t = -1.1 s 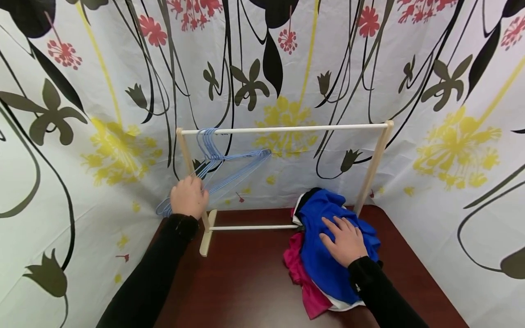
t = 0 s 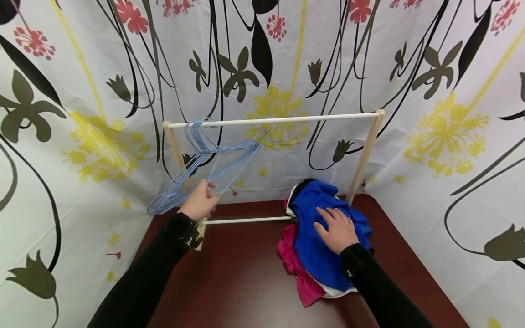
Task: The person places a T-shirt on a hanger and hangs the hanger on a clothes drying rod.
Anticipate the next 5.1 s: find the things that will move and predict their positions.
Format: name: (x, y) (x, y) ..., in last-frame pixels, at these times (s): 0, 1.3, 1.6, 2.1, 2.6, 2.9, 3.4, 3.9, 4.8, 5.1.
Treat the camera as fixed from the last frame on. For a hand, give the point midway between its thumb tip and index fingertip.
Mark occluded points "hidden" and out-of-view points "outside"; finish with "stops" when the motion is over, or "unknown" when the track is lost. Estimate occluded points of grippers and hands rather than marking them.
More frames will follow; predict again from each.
light blue wire hanger: (229, 160) (259, 192) (259, 195) (262, 198) (265, 201) (267, 202) (270, 206) (274, 209) stops
left hand: (219, 192) (249, 226) (250, 230) (250, 232) (251, 233) (252, 236) (253, 240) (257, 242) (259, 238) (261, 239)

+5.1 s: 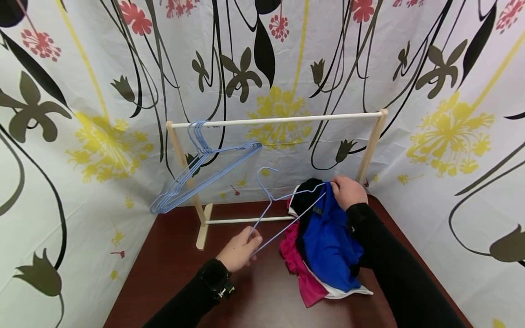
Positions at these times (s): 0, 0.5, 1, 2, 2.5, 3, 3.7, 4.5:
light blue wire hanger: (280, 209) (283, 209) (287, 206) (299, 201) (305, 198) (312, 199) (316, 203) (323, 199)
left hand: (263, 239) (267, 240) (272, 237) (287, 230) (295, 231) (290, 232) (306, 244) (295, 250)
right hand: (334, 184) (330, 184) (319, 188) (304, 189) (305, 194) (308, 187) (315, 181) (328, 177)

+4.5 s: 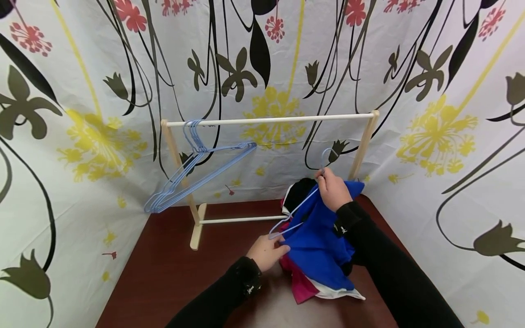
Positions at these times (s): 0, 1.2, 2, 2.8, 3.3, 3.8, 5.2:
light blue wire hanger: (317, 198) (317, 200) (311, 202) (311, 204) (312, 206) (317, 204) (320, 211)
left hand: (290, 248) (288, 239) (299, 225) (297, 235) (298, 240) (294, 238) (292, 241)
right hand: (322, 176) (315, 183) (306, 190) (307, 191) (308, 190) (322, 194) (360, 185)

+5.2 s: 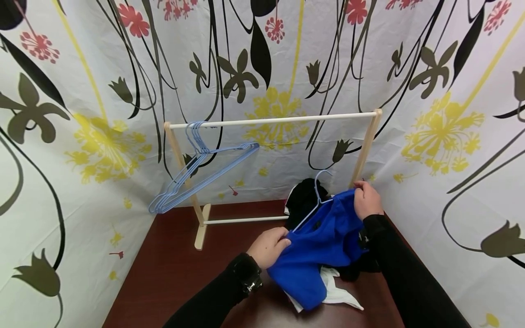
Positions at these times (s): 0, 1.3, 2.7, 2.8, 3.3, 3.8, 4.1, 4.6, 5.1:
light blue wire hanger: (322, 211) (315, 199) (349, 163) (352, 163) (359, 160) (362, 159) stops
blue T-shirt: (320, 241) (322, 236) (345, 213) (348, 213) (351, 215) (353, 210) (353, 211) (354, 200) (354, 200)
left hand: (293, 242) (296, 231) (346, 200) (347, 195) (356, 190) (362, 206) (354, 215) (327, 224) (295, 230)
right hand: (363, 185) (353, 185) (353, 147) (356, 143) (361, 147) (365, 155) (368, 162) (341, 169) (311, 204)

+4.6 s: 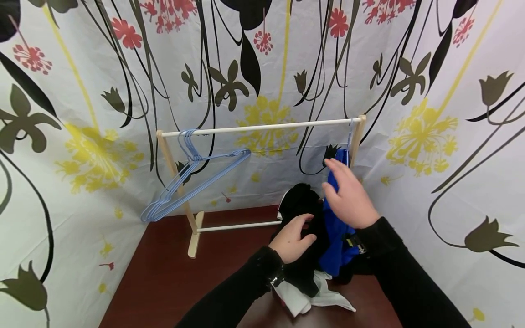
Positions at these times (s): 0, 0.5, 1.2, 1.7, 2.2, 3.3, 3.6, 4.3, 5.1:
light blue wire hanger: hidden hidden hidden hidden hidden (212, 171) (212, 171) (212, 167) (242, 190)
left hand: (317, 225) (287, 232) (238, 233) (190, 194) (176, 186) (193, 198) (198, 196) (201, 193) (228, 221)
right hand: (328, 171) (302, 206) (313, 215) (317, 216) (318, 218) (319, 221) (318, 222) (317, 220) (304, 222)

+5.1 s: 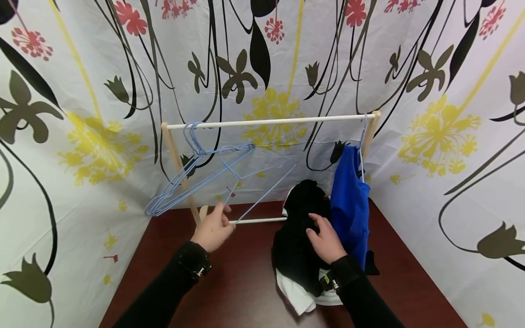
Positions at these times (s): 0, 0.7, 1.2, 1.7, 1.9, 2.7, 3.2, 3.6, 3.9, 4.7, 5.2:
light blue wire hanger: (249, 187) (258, 199) (260, 197) (259, 199) (259, 199) (261, 203) (262, 205) (264, 204) (268, 204) (271, 201) (277, 200)
left hand: (234, 218) (245, 231) (248, 229) (247, 229) (249, 230) (248, 233) (247, 234) (249, 233) (253, 232) (255, 230) (262, 229)
right hand: (312, 221) (297, 206) (289, 196) (298, 196) (301, 200) (313, 191) (316, 186) (311, 183) (305, 187) (296, 186) (290, 188)

